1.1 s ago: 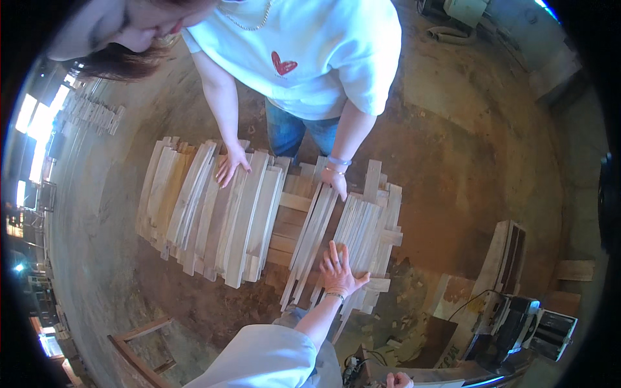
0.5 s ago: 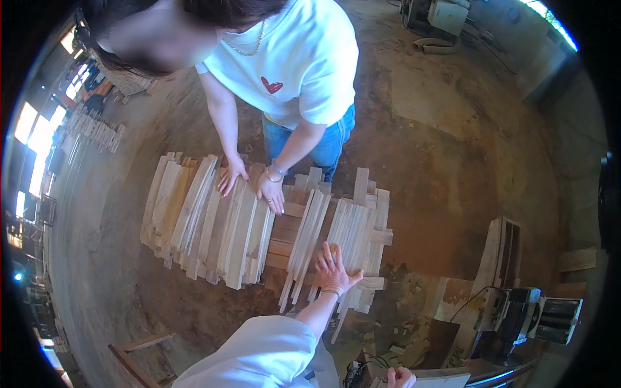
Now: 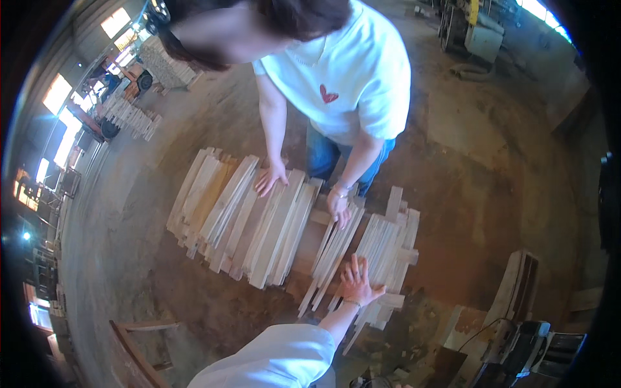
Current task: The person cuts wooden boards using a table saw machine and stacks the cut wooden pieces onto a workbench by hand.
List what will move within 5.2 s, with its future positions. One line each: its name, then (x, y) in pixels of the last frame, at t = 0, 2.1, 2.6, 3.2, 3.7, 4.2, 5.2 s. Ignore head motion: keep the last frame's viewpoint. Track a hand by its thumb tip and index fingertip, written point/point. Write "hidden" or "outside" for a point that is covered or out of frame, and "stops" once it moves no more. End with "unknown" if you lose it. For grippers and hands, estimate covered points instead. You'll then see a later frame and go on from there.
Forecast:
bundle of long wooden slats: (370, 259) (370, 259) (370, 259) (370, 259) (370, 259) (374, 275) (384, 322)
right hand: (397, 385)/(403, 386) outside outside outside (393, 387)/outside (394, 380)/(395, 385) (395, 371)/(404, 365)

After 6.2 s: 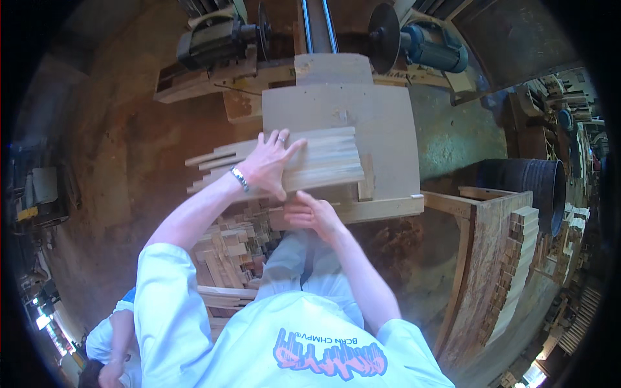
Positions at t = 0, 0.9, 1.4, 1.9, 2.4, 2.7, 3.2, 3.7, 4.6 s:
bundle of long wooden slats: (291, 162) (293, 187) (307, 188) (300, 194) (289, 191) (284, 189) (293, 191) stops
left hand: (279, 193)/(303, 140) (287, 204)/(297, 155) (221, 224)/(223, 216) (236, 215)/(237, 207) (230, 217)/(227, 213) (226, 208)/(221, 208) (225, 206)/(218, 207) (204, 202)/(192, 200) (226, 198)/(214, 193)
right hand: (304, 192)/(298, 194) (288, 200)/(301, 160) (281, 211)/(293, 162) (283, 210)/(294, 162) (295, 206)/(306, 158) (293, 207)/(304, 159) (289, 208)/(302, 161) (291, 207)/(301, 161) (301, 210)/(309, 165)

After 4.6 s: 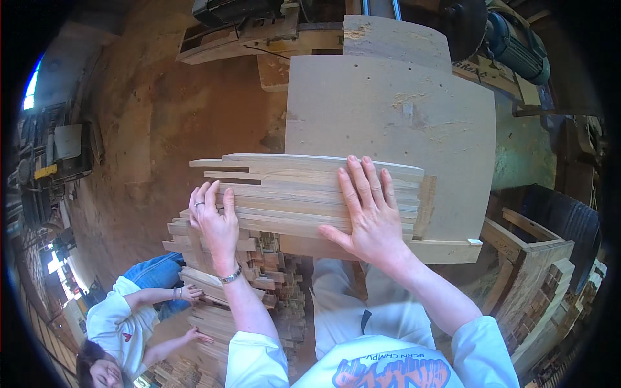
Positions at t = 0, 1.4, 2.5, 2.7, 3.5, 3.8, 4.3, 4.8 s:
bundle of long wooden slats: (315, 196) (315, 196) (311, 195) (311, 194) (308, 172) (314, 121) (313, 30) (309, 1)
sliding saw table: (390, 136) (390, 136) (390, 136) (390, 136) (397, 119) (398, 76) (388, 6) outside
left hand: (231, 192)/(218, 183) (242, 181)/(232, 175) (214, 179)/(211, 160) (226, 162)/(228, 149) (246, 142)/(250, 137) (248, 97)/(252, 92) (254, 19)/(260, 17) outside

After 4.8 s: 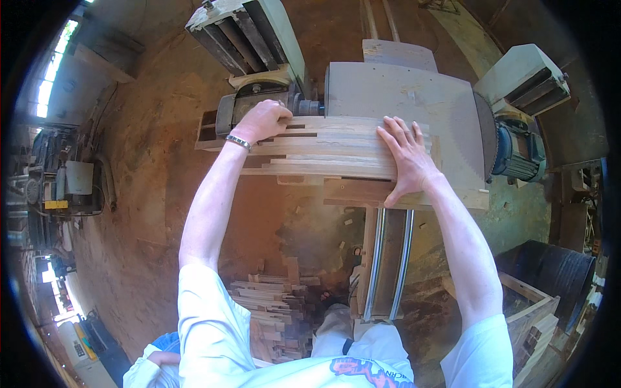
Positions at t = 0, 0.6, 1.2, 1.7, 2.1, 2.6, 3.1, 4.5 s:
bundle of long wooden slats: (335, 147) (342, 139) (346, 187) (332, 254) (353, 275) (364, 267) (374, 260) (334, 287)
sliding saw table: (403, 112) (406, 102) (408, 145) (406, 204) (411, 243) (411, 243) (411, 243) (402, 235)
short wooden offcut: hidden (256, 99) (276, 278) (367, 326) (333, 329) (445, 288) hidden hidden
left hand: (285, 122)/(290, 116) (243, 114)/(245, 103) (273, 281)/(272, 263) (360, 323)/(368, 306) (329, 317)/(333, 307) (452, 270)/(448, 273) unknown
right hand: (392, 203)/(382, 127) (395, 190)/(385, 117) (387, 241)/(383, 168) (372, 279)/(374, 240) (365, 313)/(364, 262) (368, 290)/(390, 251) (323, 268)/(358, 253) (372, 321)/(373, 272)

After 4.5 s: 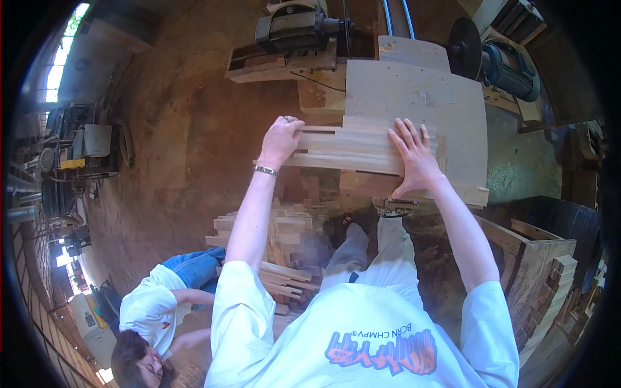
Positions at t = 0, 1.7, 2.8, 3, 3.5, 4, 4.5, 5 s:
bundle of long wooden slats: (359, 147) (356, 35) (365, 71) (368, 69) (368, 48) (366, 27) (375, 16) (376, 19)
sliding saw table: (415, 112) outside (396, 12) (391, 5) outside outside outside outside
short wooden offcut: hidden (289, 22) (290, 104) (297, 100) (303, 75) (305, 50) (305, 43) (288, 121)
bunch of short wooden offcuts: hidden hidden hidden hidden hidden hidden (320, 24) (290, 84)
left hand: (299, 132)/(303, 126) (280, 28)/(281, 25) (306, 96)/(309, 61) (310, 90)/(316, 59) (315, 66)/(320, 41) (317, 40)/(321, 20) (313, 33)/(313, 14) (293, 105)/(273, 79)
right hand: (398, 195)/(393, 130) (399, 70)/(384, 22) (405, 115)/(394, 58) (405, 109)/(392, 53) (405, 85)/(390, 34) unknown

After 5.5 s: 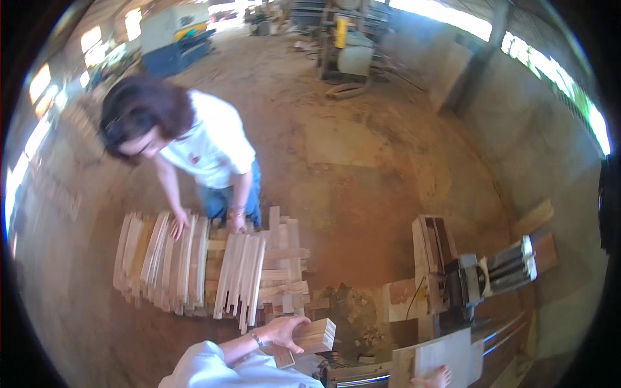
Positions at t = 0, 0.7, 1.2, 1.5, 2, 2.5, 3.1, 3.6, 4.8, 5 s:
bundle of long wooden slats: (429, 364) (397, 365) (394, 366) (399, 367) (401, 359) hidden hidden (408, 375) hidden hidden
sliding saw table: (446, 359) (332, 377) (332, 377) (332, 377) (332, 377) (332, 377) (332, 377) (332, 377) hidden hidden
short wooden offcut: (281, 355) (250, 346) (250, 341) (254, 348) (257, 343) (258, 340) (247, 344) (236, 356) (242, 345) (241, 341)
bunch of short wooden offcuts: (310, 337) (272, 322) (272, 314) (277, 324) (280, 315) (284, 314) (277, 320) (264, 334) (269, 320) (266, 319)
left hand: (301, 352)/(309, 323) (266, 340)/(269, 310) (265, 333)/(267, 301) (269, 341)/(273, 312) (273, 334)/(278, 304) (274, 334)/(283, 305) (262, 340)/(273, 309) (252, 351)/(262, 324) (256, 339)/(265, 309) (255, 335)/(263, 306)
right hand: (415, 380)/(448, 366) (378, 387)/(415, 375) outside/(409, 377) (380, 387)/(417, 373) (383, 385)/(417, 369) (389, 365)/(423, 345) unknown

